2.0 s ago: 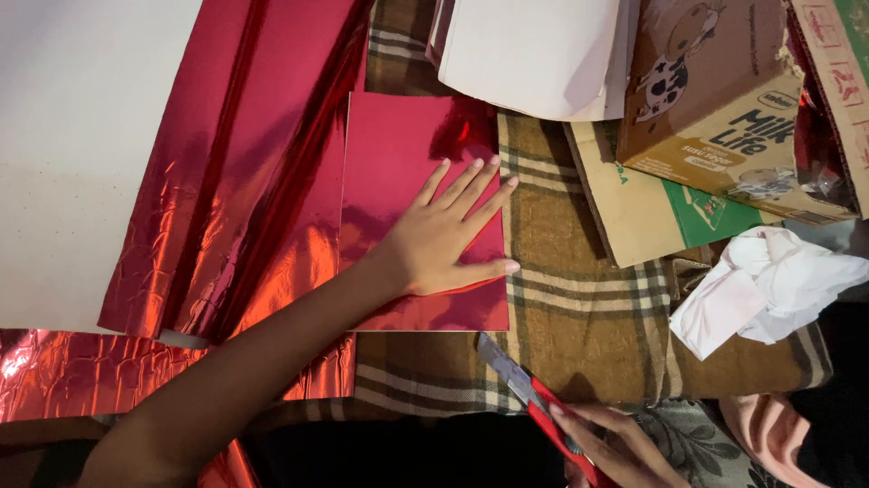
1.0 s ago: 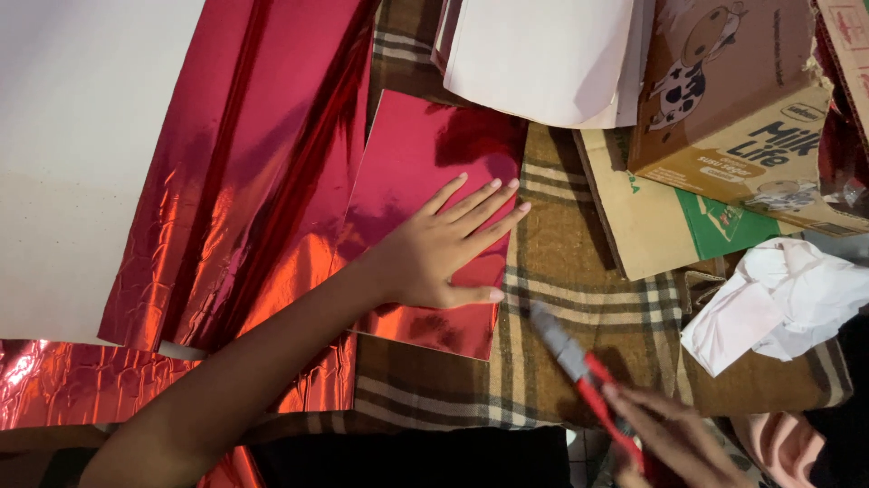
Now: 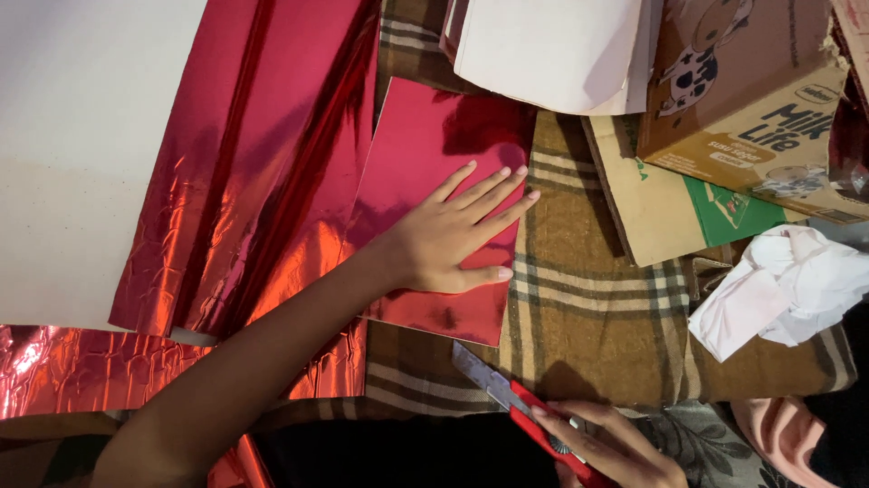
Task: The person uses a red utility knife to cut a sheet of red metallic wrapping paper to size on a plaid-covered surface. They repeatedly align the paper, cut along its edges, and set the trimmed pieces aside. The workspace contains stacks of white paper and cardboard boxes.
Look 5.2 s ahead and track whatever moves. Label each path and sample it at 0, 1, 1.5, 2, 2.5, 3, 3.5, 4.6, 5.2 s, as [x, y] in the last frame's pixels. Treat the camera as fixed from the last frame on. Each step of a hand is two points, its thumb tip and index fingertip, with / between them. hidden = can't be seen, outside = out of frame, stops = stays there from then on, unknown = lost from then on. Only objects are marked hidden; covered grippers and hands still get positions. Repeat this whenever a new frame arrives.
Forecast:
red utility knife: [524, 404] [534, 357] [545, 344] [571, 359] [567, 341] [569, 345] [559, 339] [606, 328] [545, 323]
small red foil sheet with white back: [441, 211] [443, 220] [444, 218] [446, 217] [444, 219] [444, 221] [439, 223] [430, 246] [431, 249]
left hand: [515, 275]/[538, 195] [514, 282]/[537, 205] [518, 309]/[546, 209] [510, 285]/[540, 205] [509, 285]/[542, 211] [503, 284]/[540, 216] [513, 272]/[540, 213] [506, 303]/[530, 205] [505, 269]/[533, 210]
right hand: [565, 458]/[543, 411] [534, 402]/[537, 358] [543, 394]/[553, 344] [587, 410]/[589, 364] [588, 392]/[581, 345] [588, 399]/[584, 350] [568, 384]/[568, 333] [617, 377]/[630, 337] [548, 361]/[551, 313]

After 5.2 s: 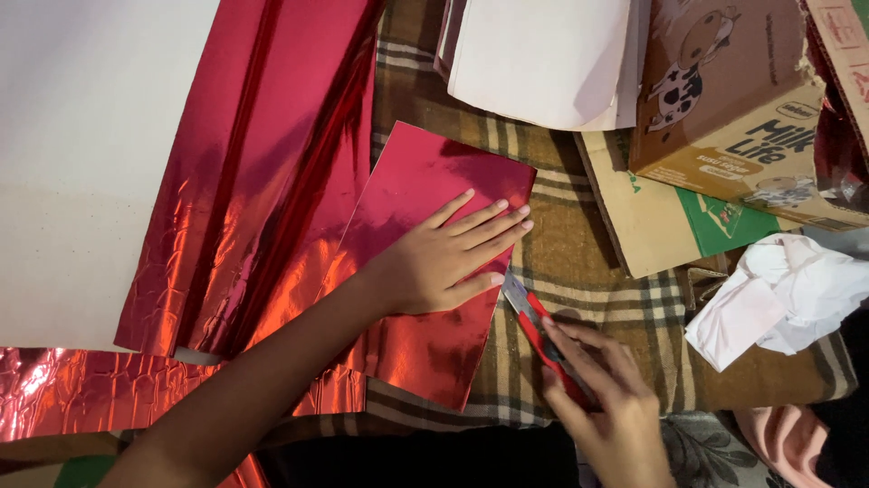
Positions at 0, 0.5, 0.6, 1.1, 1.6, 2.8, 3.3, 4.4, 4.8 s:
red utility knife: [543, 336] [624, 305] [619, 317] [563, 321] [576, 320] [571, 313] [554, 293] [606, 317] [606, 317]
small red foil sheet with white back: [429, 264] [427, 263] [428, 263] [431, 269] [431, 270] [422, 316] [420, 315] [420, 298] [441, 315]
left hand: [502, 283]/[529, 225] [509, 312]/[528, 218] [509, 301]/[527, 214] [509, 316]/[533, 214] [543, 230]/[561, 185] [515, 257]/[547, 206] [515, 258]/[544, 203] [466, 217]/[498, 139] [471, 250]/[463, 162]
right hand: [547, 374]/[548, 326] [623, 335]/[638, 290] [622, 353]/[636, 310] [566, 360]/[565, 310] [564, 353]/[563, 301] [564, 370]/[574, 322] [551, 333]/[558, 289] [518, 415]/[483, 363] [510, 422]/[490, 389]

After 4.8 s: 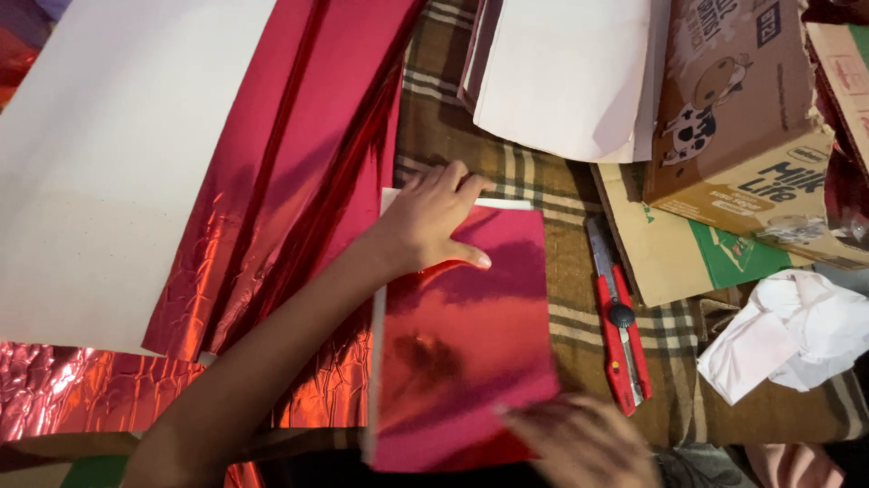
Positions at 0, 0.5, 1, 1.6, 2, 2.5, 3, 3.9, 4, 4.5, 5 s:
small red foil sheet with white back: [462, 332] [582, 334] [564, 340] [547, 306] [518, 211] [587, 35] [590, 75] stops
large crinkled red foil sheet with white back: [115, 174] [115, 174] [115, 174] [115, 174] [115, 174] [115, 174] [115, 174] [335, 287] [348, 296] [350, 304] [428, 366]
left hand: [489, 270]/[484, 185] [465, 207]/[496, 203] [514, 236]/[527, 193] [492, 172]/[516, 168] [436, 59]/[450, 37] [360, 144]/[349, 93] [253, 232]/[194, 180] [308, 484]/[349, 372] [249, 474]/[299, 390] [200, 485]/[236, 412] [286, 297]/[273, 239]
right hand: [524, 442]/[505, 408] [801, 412]/[794, 430] [682, 399]/[666, 424] [617, 417]/[635, 370] [603, 336]/[583, 365] [595, 138]/[627, 164] [510, 231]/[490, 204] [486, 337]/[465, 336] [517, 353]/[508, 349] [547, 358]/[528, 344] [562, 277]/[585, 255]

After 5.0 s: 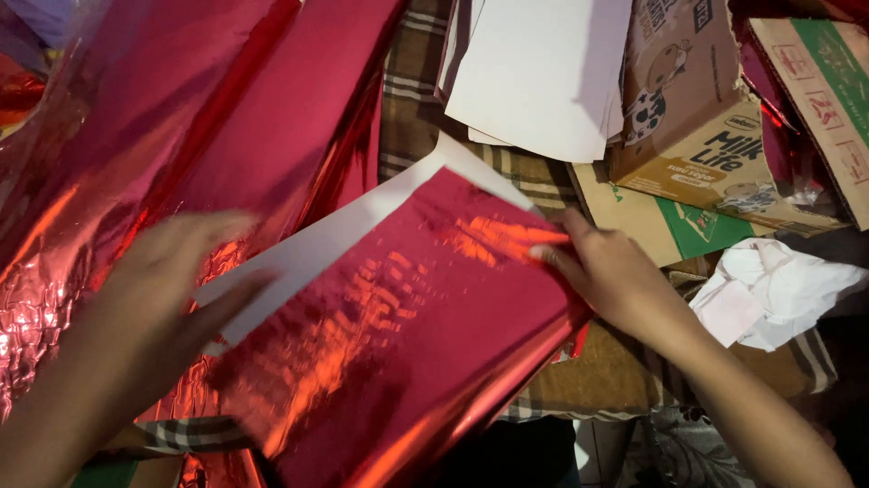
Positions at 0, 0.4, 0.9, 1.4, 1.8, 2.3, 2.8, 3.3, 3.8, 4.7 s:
large crinkled red foil sheet with white back: [401, 325] [406, 311] [423, 309] [433, 309] [431, 295] [451, 288] [451, 286] [417, 282] [421, 275] [423, 311]
left hand: [271, 277]/[259, 227] [403, 256]/[382, 174] [324, 276]/[323, 247] [346, 283]/[336, 254] [347, 262]/[348, 243] [342, 272]/[346, 257] [332, 290]/[326, 270] [312, 287]/[285, 282] [309, 284]/[265, 296] [316, 286]/[283, 273]
right hand: [532, 254]/[554, 234] [528, 260]/[544, 233] [453, 370]/[434, 290] [483, 352]/[470, 274] [478, 344]/[473, 265] [474, 346]/[471, 268] [479, 344]/[483, 286] [527, 342]/[529, 309] [541, 323]/[534, 283] [552, 335]/[499, 199]

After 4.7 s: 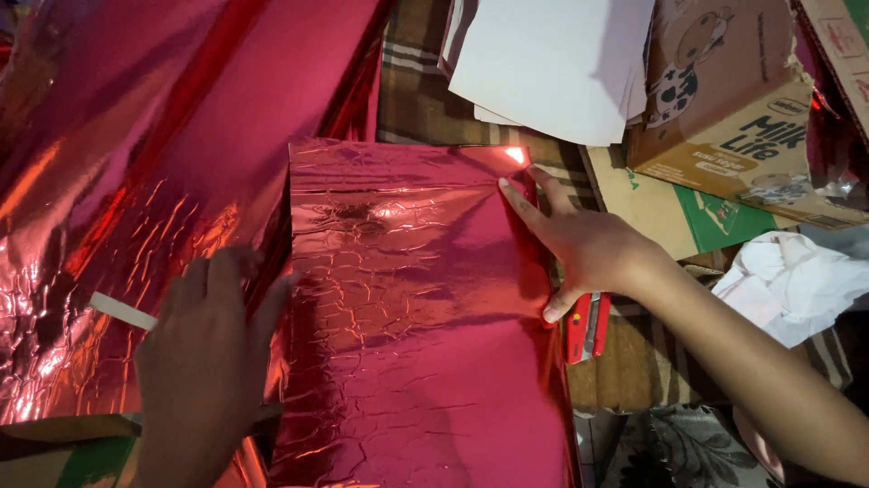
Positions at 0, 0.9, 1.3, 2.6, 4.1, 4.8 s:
red utility knife: [589, 309] [589, 309] [589, 309] [660, 409] [647, 386] [646, 382]
large crinkled red foil sheet with white back: [421, 314] [405, 284] [405, 279] [379, 242] stops
left hand: [306, 281]/[271, 265] [524, 172]/[504, 126] [511, 147]/[492, 128] [540, 299]/[513, 213] [544, 344]/[515, 220] [535, 362]/[518, 232]
right hand: [556, 330]/[505, 184] [537, 361]/[552, 281] [569, 370]/[611, 293] [650, 444]/[661, 397] [627, 425]/[644, 383] [618, 424]/[630, 381]

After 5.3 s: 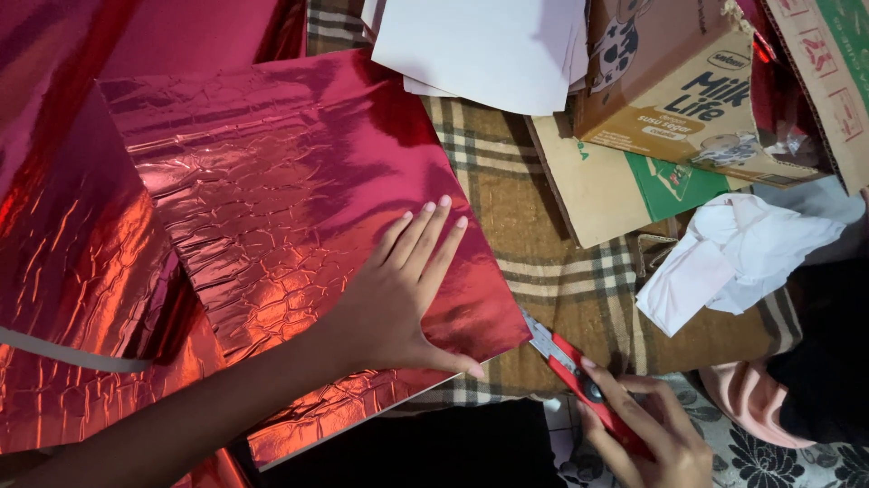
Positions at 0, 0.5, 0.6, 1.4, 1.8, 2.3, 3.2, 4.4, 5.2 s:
red utility knife: [581, 380] [629, 385] [623, 405] [592, 413] [597, 412] [599, 416] [622, 405] [571, 377] [564, 365]
large crinkled red foil sheet with white back: [315, 241] [318, 238] [319, 240] [316, 240] [315, 240] [317, 240] [318, 238] [328, 252] [326, 271]
left hand: [480, 380]/[464, 220] [473, 384]/[461, 230] [475, 370]/[463, 229] [472, 341]/[464, 230] [472, 338]/[464, 230] [469, 334]/[464, 232] [462, 311]/[466, 233] [492, 292]/[503, 214] [491, 351]/[499, 232]
right hand: [587, 405]/[591, 363] [636, 418]/[652, 372] [633, 429]/[639, 392] [616, 441]/[614, 398] [623, 436]/[618, 394] [630, 433]/[621, 396] [653, 437]/[639, 384] [575, 400]/[581, 358] [573, 390]/[576, 349]

